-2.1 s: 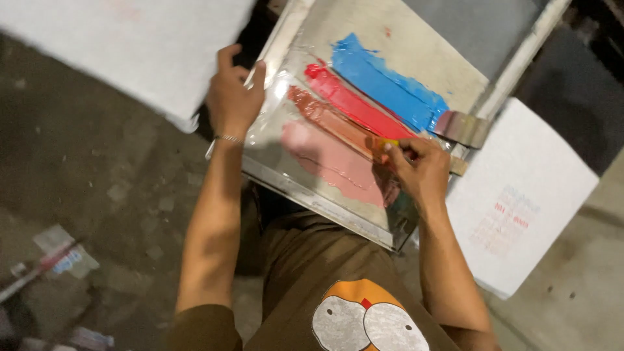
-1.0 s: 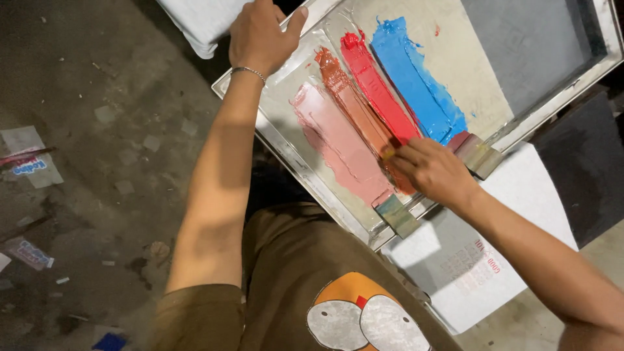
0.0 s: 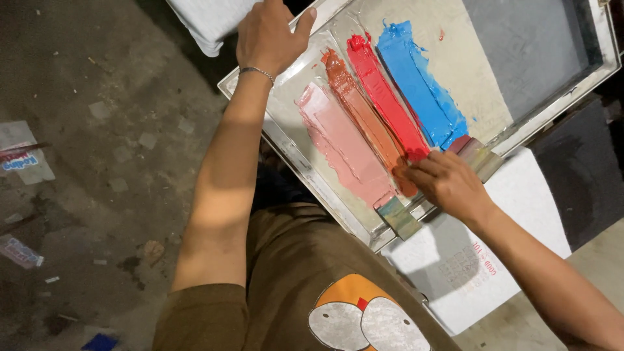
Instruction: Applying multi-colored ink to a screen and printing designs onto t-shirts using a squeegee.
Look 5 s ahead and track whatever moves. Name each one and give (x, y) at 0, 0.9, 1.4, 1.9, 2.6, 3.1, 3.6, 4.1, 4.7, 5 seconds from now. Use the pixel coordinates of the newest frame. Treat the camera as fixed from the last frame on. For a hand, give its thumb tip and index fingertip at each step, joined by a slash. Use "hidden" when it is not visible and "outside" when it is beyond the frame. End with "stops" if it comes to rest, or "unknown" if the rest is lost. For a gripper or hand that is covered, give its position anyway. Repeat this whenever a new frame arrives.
small yellow squeegee: (404, 164) (398, 166) (352, 93) (403, 161) (416, 196) (421, 193) stops
green-bladed squeegee: (399, 217) (399, 217) (399, 217) (399, 217) (399, 217) (398, 210) (326, 117) (311, 115) (370, 182) (344, 146)
left hand: (311, 12)/(284, 28) (313, 12)/(280, 31) (309, 11)/(286, 13) (311, 8)/outside (309, 7)/outside (308, 4)/outside (309, 7)/outside (308, 8)/outside (311, 10)/(293, 4) (310, 8)/(287, 5)
right hand: (403, 178)/(404, 170) (410, 171)/(404, 172) (363, 88)/(361, 98) (418, 167)/(409, 165) (425, 202)/(437, 202) (393, 211)/(410, 211) (325, 122)/(325, 108) (317, 116)/(305, 113) (398, 195)/(372, 184) (350, 149)/(337, 138)

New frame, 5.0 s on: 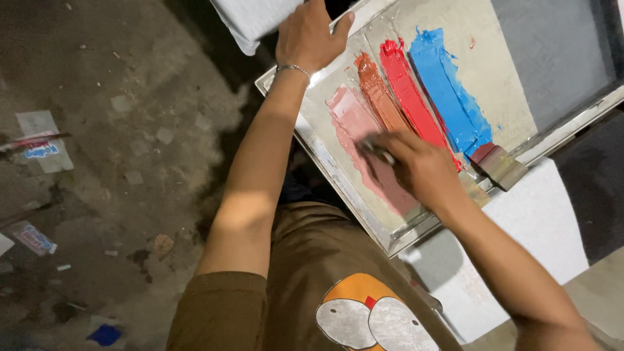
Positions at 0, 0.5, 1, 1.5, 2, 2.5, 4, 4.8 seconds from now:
green-bladed squeegee: (376, 149) (381, 157) (419, 198) (420, 212) (436, 214) (437, 214) (365, 113) (406, 186)
left hand: (349, 16)/(327, 11) (350, 16)/(325, 25) (353, 15)/(338, 9) (353, 22)/(328, 46) (354, 30)/(341, 35) (365, 32)/(337, 43) (349, 16)/(330, 38) (348, 20)/(321, 39)
right hand: (382, 152)/(371, 141) (386, 157)/(376, 150) (431, 203)/(423, 190) (435, 220)/(436, 216) (449, 217)/(450, 216) (452, 218)/(450, 215) (372, 114)/(360, 111) (428, 194)/(407, 186)

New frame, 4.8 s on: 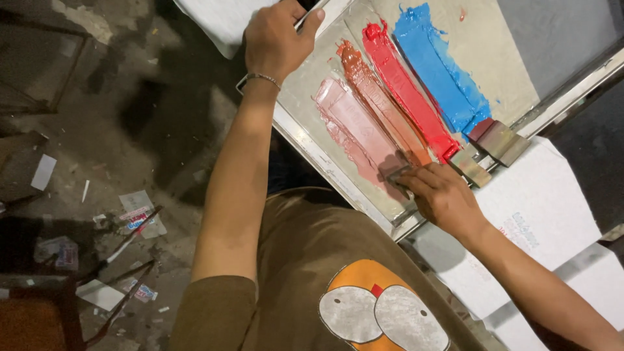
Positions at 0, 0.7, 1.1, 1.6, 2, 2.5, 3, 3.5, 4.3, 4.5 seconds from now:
small yellow squeegee: (441, 183) (441, 183) (441, 183) (441, 183) (441, 183) (441, 183) (440, 182) (434, 156) (376, 78) (375, 74)
green-bladed squeegee: (400, 176) (373, 144) (408, 181) (429, 205) (431, 210) (436, 210) (426, 207) stops
left hand: (320, 12)/(294, 36) (318, 14)/(294, 37) (320, 9)/(301, 30) (304, 6)/(293, 19) (308, 4)/(292, 27) (309, 10)/(305, 15) (322, 8)/(313, 18) (322, 10)/(306, 14) (323, 12)/(309, 15) (333, 52)/(339, 39)
right hand: (421, 184)/(398, 179) (388, 137)/(371, 139) (415, 178)/(401, 176) (429, 207)/(442, 205) (428, 211)/(440, 212) (434, 207)/(453, 209) (448, 184)/(456, 195) (439, 157)/(458, 153) (387, 68)/(381, 70) (378, 71)/(378, 68)

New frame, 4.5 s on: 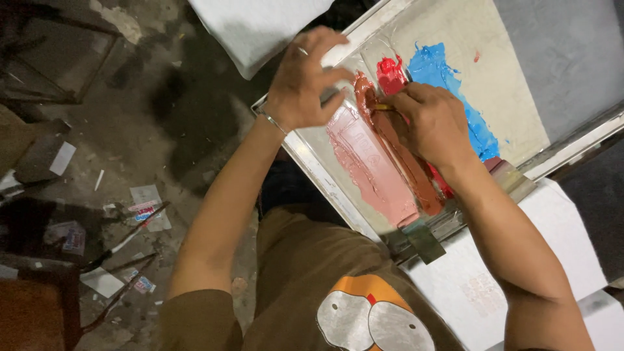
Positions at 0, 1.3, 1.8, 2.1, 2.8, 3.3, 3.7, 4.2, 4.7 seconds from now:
small yellow squeegee: (382, 106) (417, 178) (379, 110) (406, 153) (381, 118) (429, 177) (384, 118) (437, 187) (447, 220)
left hand: (342, 85)/(349, 74) (341, 76)/(355, 78) (338, 75)/(338, 57) (338, 68)/(338, 45) (338, 73)/(336, 51) (341, 66)/(333, 41) (341, 69)/(334, 45) (353, 69)/(346, 50) (367, 79)/(351, 41)
right hand: (385, 106)/(385, 103) (432, 187)/(421, 186) (385, 113)/(377, 112) (413, 157)/(409, 154) (403, 118)/(392, 127) (430, 181)/(418, 181) (391, 119)/(387, 122) (440, 191)/(438, 188) (445, 225)/(456, 226)

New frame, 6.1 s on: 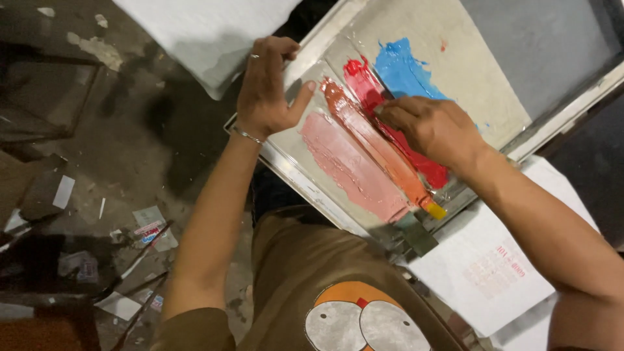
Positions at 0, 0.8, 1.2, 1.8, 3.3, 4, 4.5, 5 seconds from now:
narrow wooden squeegee: (384, 110) (370, 86) (413, 141) (462, 186) (458, 195) stops
wide red-bladed wooden squeegee: (497, 163) (497, 163) (497, 163) (497, 163) (410, 80) (432, 113) (467, 124) (413, 80)
left hand: (311, 81)/(298, 55) (311, 79)/(297, 52) (313, 77)/(299, 53) (321, 81)/(300, 45) (316, 80)/(300, 48) (323, 82)/(306, 47) stops
right hand: (394, 116)/(380, 114) (395, 90)/(375, 93) (442, 145)/(414, 142) (456, 189)/(470, 182) (402, 77)/(415, 83) (451, 107)/(430, 111) (459, 128)/(461, 128) (428, 80)/(410, 87)

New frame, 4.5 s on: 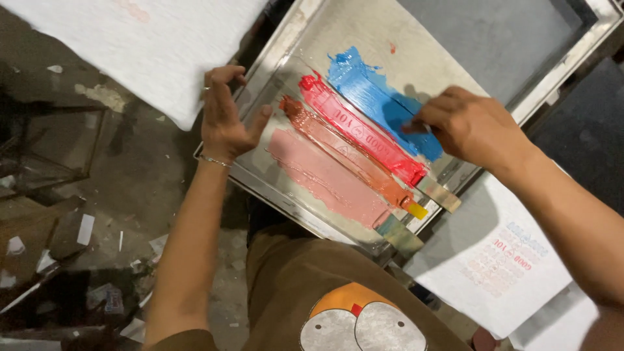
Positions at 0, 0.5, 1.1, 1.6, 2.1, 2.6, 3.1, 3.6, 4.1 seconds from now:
wide red-bladed wooden squeegee: (417, 125) (359, 88) (420, 147) (485, 151) (487, 156) (481, 153) (498, 150) (499, 150) (362, 73)
left hand: (267, 104)/(244, 73) (265, 105)/(244, 74) (270, 112)/(243, 74) (243, 95)/(230, 87) (236, 93)/(232, 106) (235, 98)/(231, 105) (240, 87)/(230, 93) (251, 88)/(242, 91) (239, 83)/(236, 91)
right hand: (412, 129)/(416, 128) (377, 87)/(361, 95) (423, 137)/(420, 142) (472, 139)/(487, 119) (500, 147)/(500, 143) (487, 145)/(483, 146) (496, 137)/(502, 131) (493, 145)/(513, 130) (373, 85)/(371, 78)

